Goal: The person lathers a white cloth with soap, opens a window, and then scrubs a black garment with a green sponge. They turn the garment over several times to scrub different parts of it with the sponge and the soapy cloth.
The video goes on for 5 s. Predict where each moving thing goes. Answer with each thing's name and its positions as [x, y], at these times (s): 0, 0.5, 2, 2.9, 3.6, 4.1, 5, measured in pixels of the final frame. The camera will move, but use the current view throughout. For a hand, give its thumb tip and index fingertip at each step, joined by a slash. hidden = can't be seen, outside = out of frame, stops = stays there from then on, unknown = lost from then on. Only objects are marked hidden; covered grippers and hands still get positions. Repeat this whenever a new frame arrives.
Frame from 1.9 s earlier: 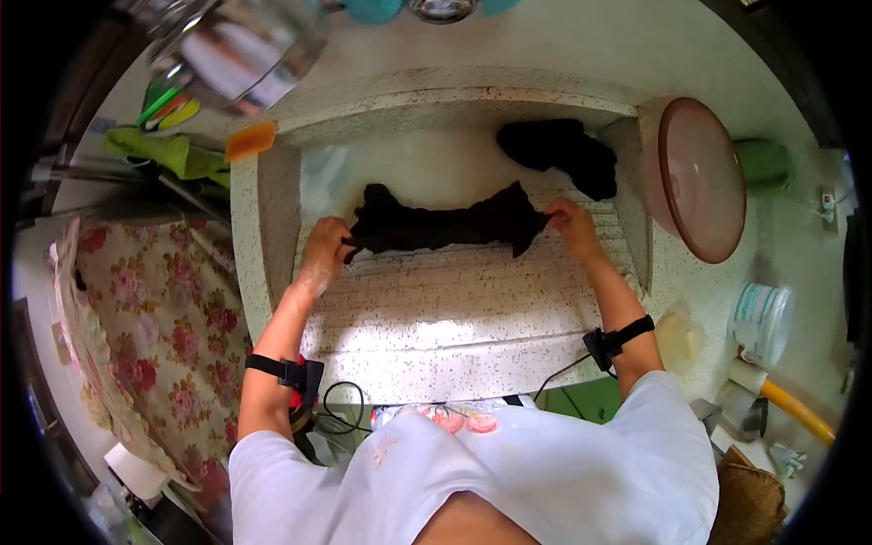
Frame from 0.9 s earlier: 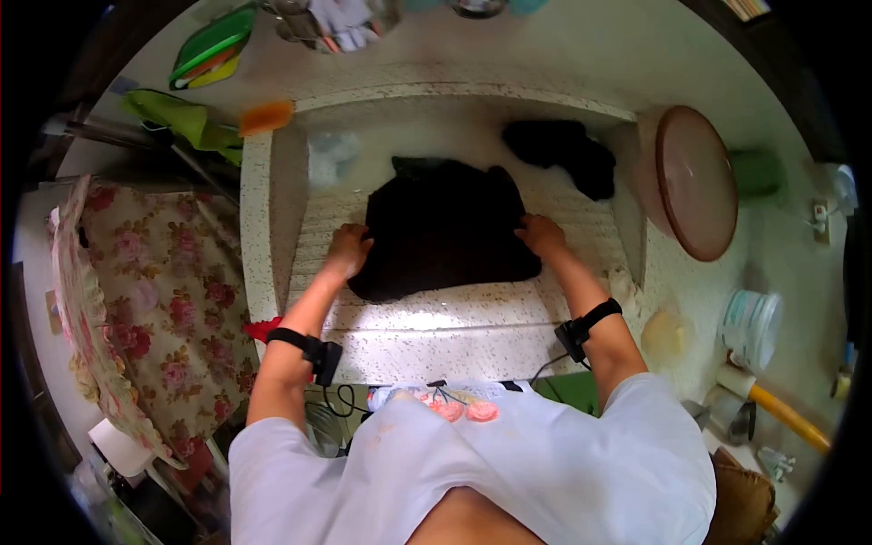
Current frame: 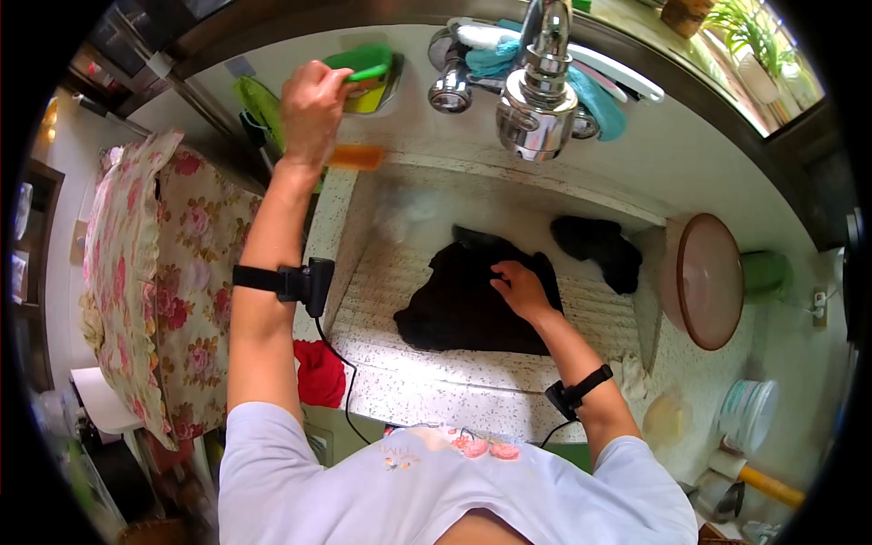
large black garment: [477, 300] [517, 288] [517, 313] [480, 314] [489, 322] [486, 329] [516, 283]
green scrubbing brush: [357, 64] [495, 288] [628, 292] hidden [579, 384] [565, 384] hidden
left hand: [348, 86]/[347, 70] [466, 276]/[461, 281] [454, 300]/[446, 286] [412, 342]/[408, 324] [417, 338]/[419, 327] [409, 367]/[413, 358] [368, 214]/[373, 200]
right hand: [494, 281]/[496, 269] [502, 268]/[488, 252] [622, 303]/[630, 291] [519, 358]/[533, 344] [569, 350]/[570, 354] [561, 384]/[571, 377] [683, 260]/[683, 247]

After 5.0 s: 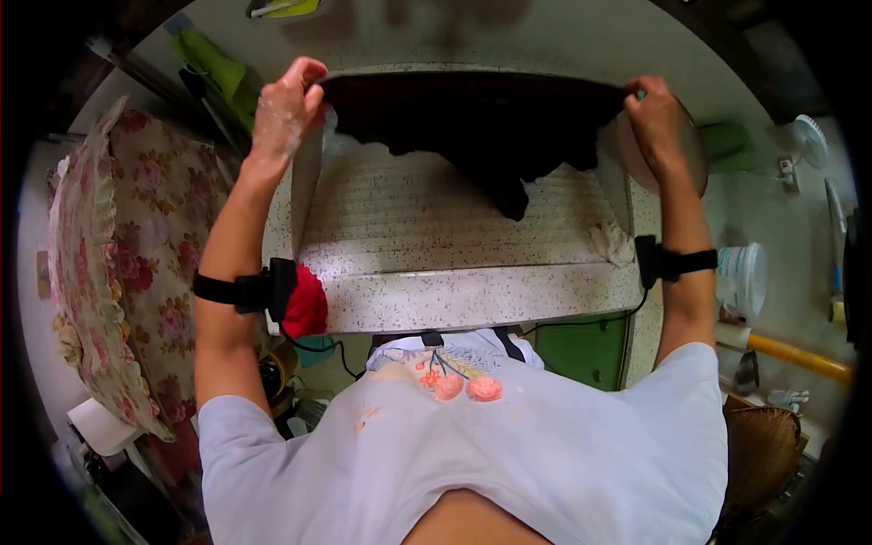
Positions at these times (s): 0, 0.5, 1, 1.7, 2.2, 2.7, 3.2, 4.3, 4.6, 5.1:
large black garment: [474, 123] [460, 113] [440, 117] [403, 134] [413, 128] [418, 120] [412, 120] [408, 171] [414, 164] [469, 199]
green scrubbing brush: hidden hidden hidden [484, 131] hidden hidden hidden [488, 154] [507, 156] [596, 219]
left hand: [318, 85]/[322, 73] [311, 102]/[318, 86] [341, 125]/[343, 110] [440, 143]/[439, 123] [417, 158]/[423, 134] [380, 151]/[389, 136] [367, 130]/[366, 133] [400, 257]/[397, 230] [403, 229]/[404, 221] [465, 239]/[466, 239]
right hand: [632, 94]/[629, 84] [608, 101]/[609, 94] [539, 116]/[536, 105] [445, 135]/[441, 116] [451, 133]/[446, 115] [492, 149]/[486, 136] [486, 134]/[487, 132] [479, 169]/[480, 157] [493, 148]/[498, 160] [569, 205]/[583, 216]

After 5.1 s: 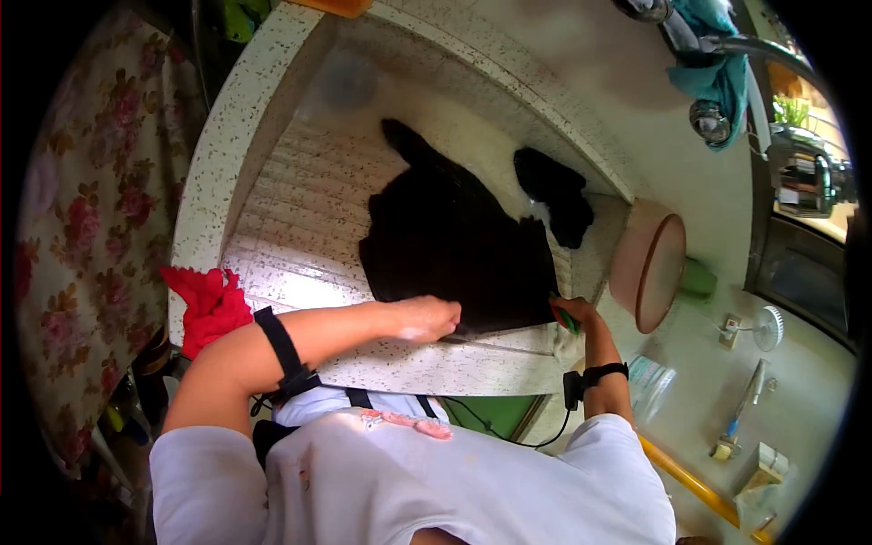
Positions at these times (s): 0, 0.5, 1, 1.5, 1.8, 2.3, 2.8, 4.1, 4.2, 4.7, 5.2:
large black garment: [456, 248] [464, 131] [381, 181] [376, 179] [375, 185] [379, 179] [376, 179] [373, 184] [376, 185] [383, 180] [394, 173]
green scrubbing brush: [565, 317] [601, 154] [419, 226] [351, 264] [461, 205] [507, 150] [477, 164] [474, 186] [465, 188] [501, 211] [528, 156]
left hand: [453, 322]/[448, 314] [386, 118]/[384, 114] [351, 321]/[356, 281] [352, 334]/[358, 288] [353, 334]/[359, 287] [353, 332]/[360, 284] [352, 330]/[360, 284] [358, 322]/[360, 280] [358, 321]/[361, 281] [359, 296]/[363, 283] [352, 272]/[369, 240]
right hand: [547, 293]/[553, 306] [599, 133]/[590, 142] [415, 244]/[422, 220] [383, 247]/[392, 222] [429, 213]/[434, 201] [490, 151]/[497, 139] [475, 175]/[483, 155] [448, 194]/[457, 194] [434, 200]/[440, 196] [497, 189]/[495, 190] [520, 155]/[532, 147]

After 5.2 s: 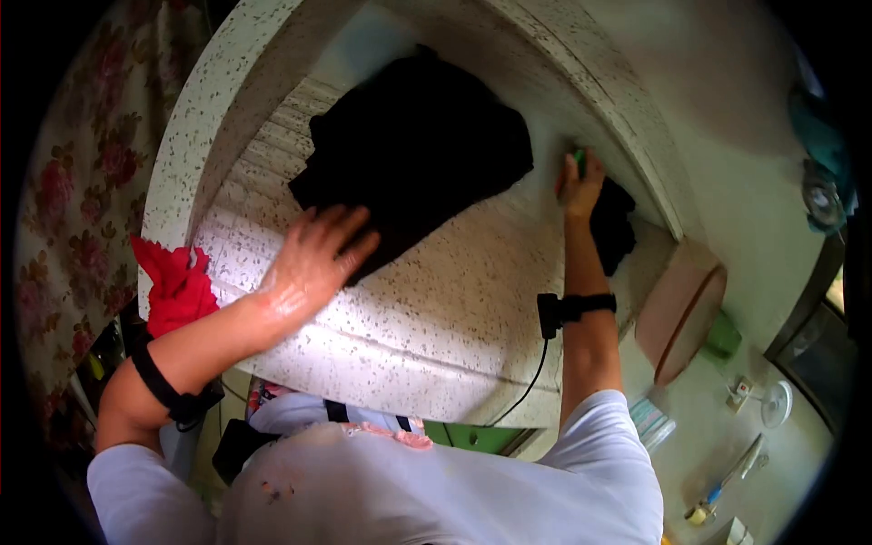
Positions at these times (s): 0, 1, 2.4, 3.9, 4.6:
large black garment: [411, 157] [382, 167] [397, 159] [393, 181] [409, 179]
green scrubbing brush: [579, 163] [446, 145] [470, 156] [471, 138] [513, 170]
left hand: [340, 273]/[366, 237] [326, 335]/[340, 322] [380, 303]/[397, 274] [322, 329]/[352, 306] [388, 327]/[394, 276]
right hand: [570, 161]/[585, 154] [410, 173]/[418, 148] [449, 154]/[458, 144] [437, 144]/[464, 133] [508, 180]/[528, 165]

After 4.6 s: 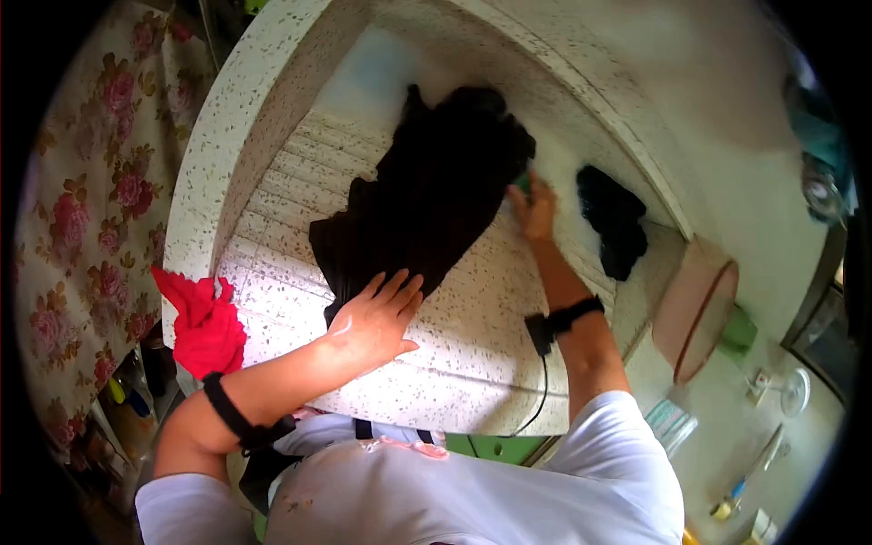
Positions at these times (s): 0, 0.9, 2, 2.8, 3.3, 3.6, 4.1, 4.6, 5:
large black garment: [425, 202] [411, 206] [410, 219] [432, 233] [365, 197] [361, 199] [354, 208] [374, 208] [367, 205]
green scrubbing brush: [523, 184] [476, 153] [556, 287] [585, 316] [546, 174] [477, 154] [459, 222] [530, 207] [476, 142]
left hand: [413, 346]/[417, 297] [401, 378]/[396, 324] [466, 304]/[474, 271] [460, 295]/[462, 246] [379, 319]/[388, 269] [372, 309]/[380, 276] [397, 395]/[400, 341] stops
right hand: [519, 195]/[537, 178] [440, 163]/[469, 148] [543, 247]/[544, 243] [563, 292]/[577, 272] [540, 181]/[553, 159] [472, 160]/[484, 136] [444, 227]/[452, 209] [513, 208]/[521, 197] [474, 156]/[483, 138]

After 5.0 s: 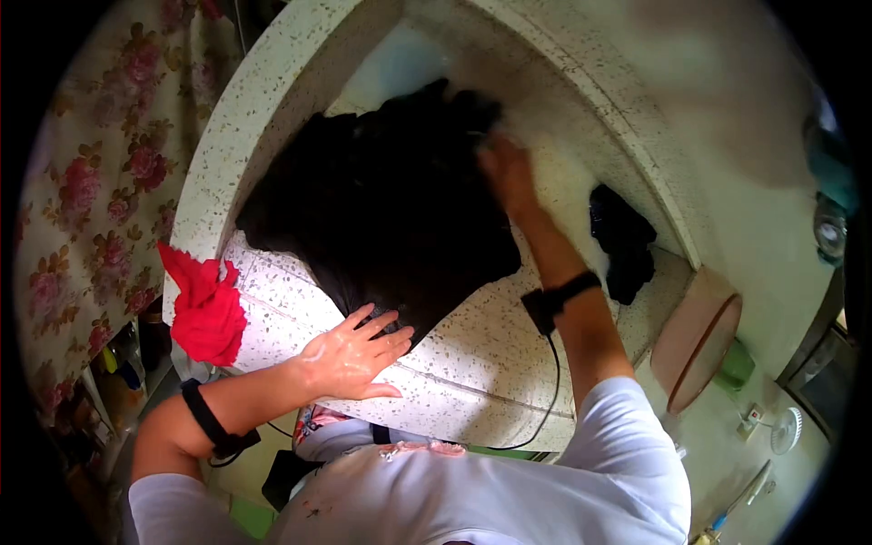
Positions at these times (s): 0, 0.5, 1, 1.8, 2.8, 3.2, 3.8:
large black garment: [381, 204] [380, 208] [377, 209] [392, 210] [420, 229] [421, 229] [416, 220]
green scrubbing brush: [496, 153] [460, 185] [459, 146] [483, 200] [513, 285] [517, 317] [519, 249]
left hand: [397, 395]/[404, 343] [412, 414]/[423, 355] [411, 408]/[422, 350] [367, 391]/[384, 343] [481, 425]/[491, 375] stops
right hand: [493, 166]/[503, 149] [431, 218]/[435, 194] [419, 165]/[430, 151] [458, 212]/[466, 195] [492, 303]/[501, 286] [496, 322]/[508, 302] [514, 262]/[519, 243]

